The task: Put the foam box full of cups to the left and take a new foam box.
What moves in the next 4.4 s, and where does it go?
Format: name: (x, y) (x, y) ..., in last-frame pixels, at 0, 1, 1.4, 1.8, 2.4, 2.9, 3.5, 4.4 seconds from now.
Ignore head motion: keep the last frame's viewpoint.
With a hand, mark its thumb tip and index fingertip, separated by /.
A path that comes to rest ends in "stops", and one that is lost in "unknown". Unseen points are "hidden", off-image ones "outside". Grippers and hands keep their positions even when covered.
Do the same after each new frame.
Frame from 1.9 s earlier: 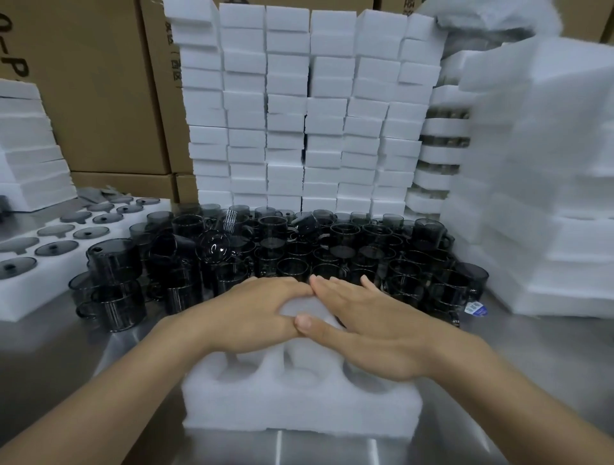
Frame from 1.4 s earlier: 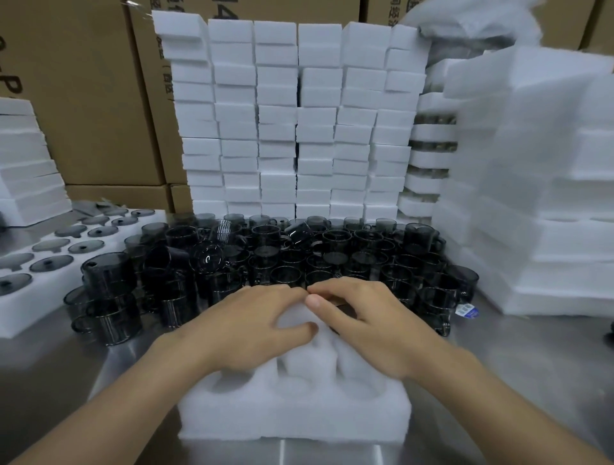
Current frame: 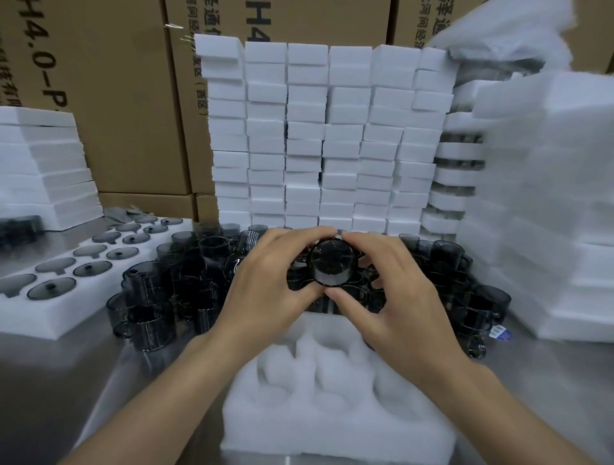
smoky glass cup with handle: (333, 262) (339, 260) (345, 270) (354, 253) (349, 265) (349, 257) (346, 272) (344, 268)
left hand: (323, 280)/(334, 228) (333, 238)/(346, 247) (351, 289)/(349, 234) (340, 280)/(333, 231) (360, 294)/(345, 226) (347, 291)/(340, 232) (345, 299)/(348, 244) (328, 287)/(328, 244)
right hand: (335, 288)/(348, 236) (329, 289)/(357, 242) (352, 291)/(366, 251) (343, 281)/(373, 225) (351, 285)/(363, 242) (348, 278)/(362, 232) (346, 288)/(362, 249) (347, 272)/(358, 245)

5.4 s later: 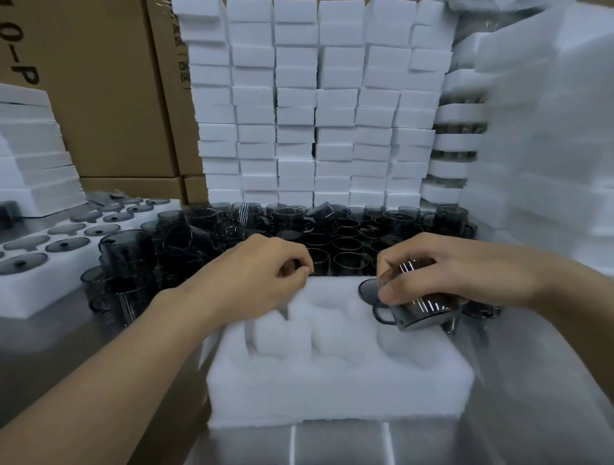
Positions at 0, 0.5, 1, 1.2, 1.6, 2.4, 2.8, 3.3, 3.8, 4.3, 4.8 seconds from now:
smoky glass cup with handle: (418, 295) (406, 329) (406, 330) (413, 341) stops
smoky glass cup with handle: (187, 242) (187, 242) (187, 242) (187, 242) (187, 242) (187, 242) (192, 235) (197, 229) (301, 219) (346, 248) (357, 218)
left hand: (308, 267)/(313, 275) (304, 267)/(313, 281) (304, 267)/(313, 282) (305, 266)/(314, 282) (295, 276)/(306, 290) (292, 238)/(296, 242) (221, 240)/(206, 208) (201, 233)/(205, 205) (304, 217)/(306, 186) (340, 238)/(341, 218) (354, 251)/(343, 192)
right hand: (376, 295)/(398, 297) (360, 345)/(384, 309) (386, 375)/(400, 308) (359, 255)/(381, 257) (284, 343)/(276, 266) (326, 274)/(322, 270) (325, 283)/(320, 276) (324, 283)/(321, 277) (325, 273)/(335, 199) (337, 246)/(343, 220) (347, 255)/(356, 188)

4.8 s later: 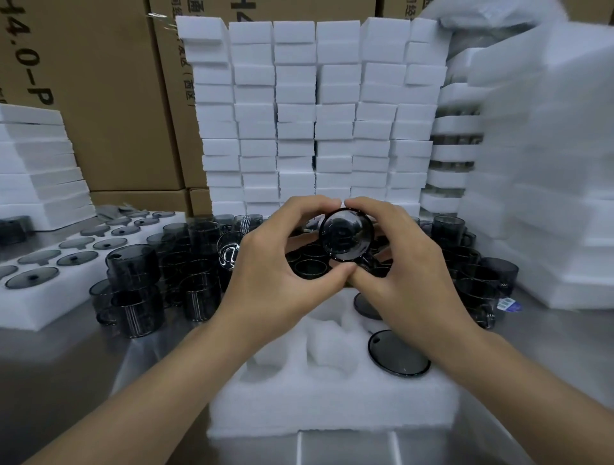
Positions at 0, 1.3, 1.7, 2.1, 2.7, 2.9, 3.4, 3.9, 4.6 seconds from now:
smoky glass cup with handle: (346, 235) (332, 239) (333, 230) (338, 238) (336, 251) (332, 232) (329, 237) (333, 233) (333, 279)
left hand: (347, 265)/(336, 208) (314, 213)/(332, 227) (316, 219)/(339, 230) (300, 209)/(298, 198) (348, 248)/(330, 225) (321, 225)/(319, 204) (295, 200)/(311, 208) (328, 236)/(328, 224) (335, 305)/(329, 260)
right hand: (341, 268)/(348, 204) (327, 261)/(339, 240) (327, 262)/(341, 220) (334, 263)/(342, 217) (332, 271)/(334, 219) (327, 268)/(346, 201) (332, 265)/(343, 216) (338, 257)/(349, 205) (355, 238)/(335, 244)

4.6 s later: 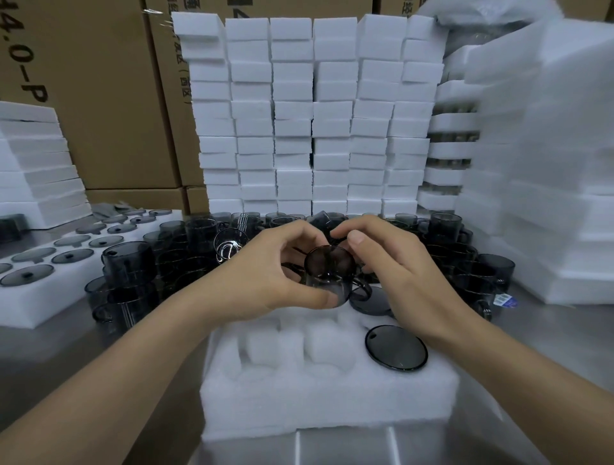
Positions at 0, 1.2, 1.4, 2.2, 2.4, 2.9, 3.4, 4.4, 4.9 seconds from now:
smoky glass cup with handle: (330, 274) (317, 301) stops
smoky glass cup with handle: (228, 248) (228, 248) (233, 242) (252, 217) (322, 212) (341, 218) (322, 237) (321, 222) (337, 239)
left hand: (333, 301)/(326, 256) (336, 308)/(343, 278) (294, 253)/(302, 238) (271, 228)/(255, 189) (336, 237)/(313, 187) (344, 249)/(330, 183) (315, 191)/(312, 244) (312, 203)/(344, 218) (349, 233)/(329, 223)
right hand: (352, 233)/(332, 239) (319, 297)/(320, 268) (321, 295)/(323, 274) (324, 288)/(325, 251) (331, 259)/(345, 210) (334, 252)/(361, 208) (319, 264)/(334, 208) (326, 260)/(339, 214) (330, 264)/(341, 219)

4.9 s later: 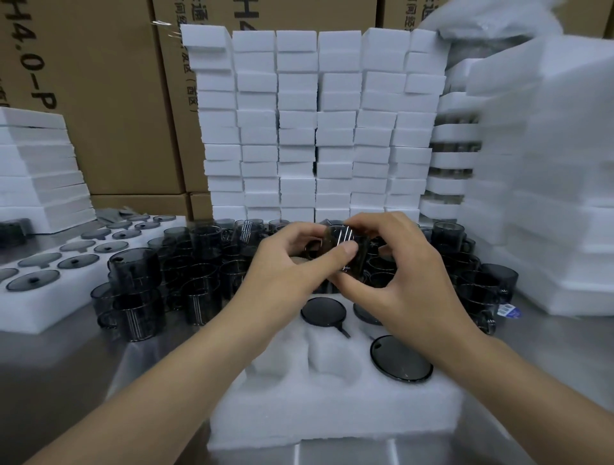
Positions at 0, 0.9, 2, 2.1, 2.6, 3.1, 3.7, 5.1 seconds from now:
smoky glass cup with handle: (343, 249) (349, 246) (321, 269) (323, 262) (330, 286) (340, 338) (333, 345) (331, 360)
left hand: (355, 243)/(335, 232) (354, 238)/(360, 251) (310, 249)/(326, 225) (310, 247)/(320, 215) (320, 260)/(338, 233) (282, 231)/(307, 227) (283, 231)/(308, 229) (264, 228)/(278, 228)
right hand: (335, 273)/(346, 229) (339, 272)/(342, 228) (333, 271)/(321, 242) (336, 261)/(319, 230) (330, 277)/(320, 264) (322, 328)/(335, 317) (314, 374)/(316, 317) (309, 292)/(293, 249)

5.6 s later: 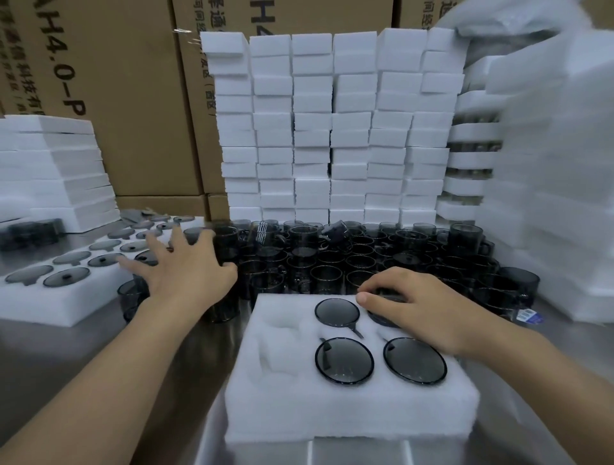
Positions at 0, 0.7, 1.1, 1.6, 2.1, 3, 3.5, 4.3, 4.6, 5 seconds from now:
smoky glass cup with handle: (158, 271) (312, 247) (349, 246) (348, 245) (348, 234) (355, 235) (357, 222) (364, 224) (357, 219) (359, 231)
left hand: (224, 263)/(209, 235) (336, 246)/(313, 203) (368, 276)/(348, 207) (375, 273)/(330, 198) (372, 252)/(334, 211) (345, 265)/(349, 213) (352, 252)/(343, 206) (356, 259)/(349, 197) (355, 254)/(341, 195) (357, 261)/(346, 210)
right hand: (357, 294)/(355, 296) (343, 301)/(350, 225) (355, 283)/(352, 239) (367, 271)/(363, 212) (347, 276)/(363, 206) (349, 265)/(360, 218) (352, 249)/(355, 212) (344, 257)/(365, 223) (393, 209)/(351, 209) (351, 245)/(376, 194)

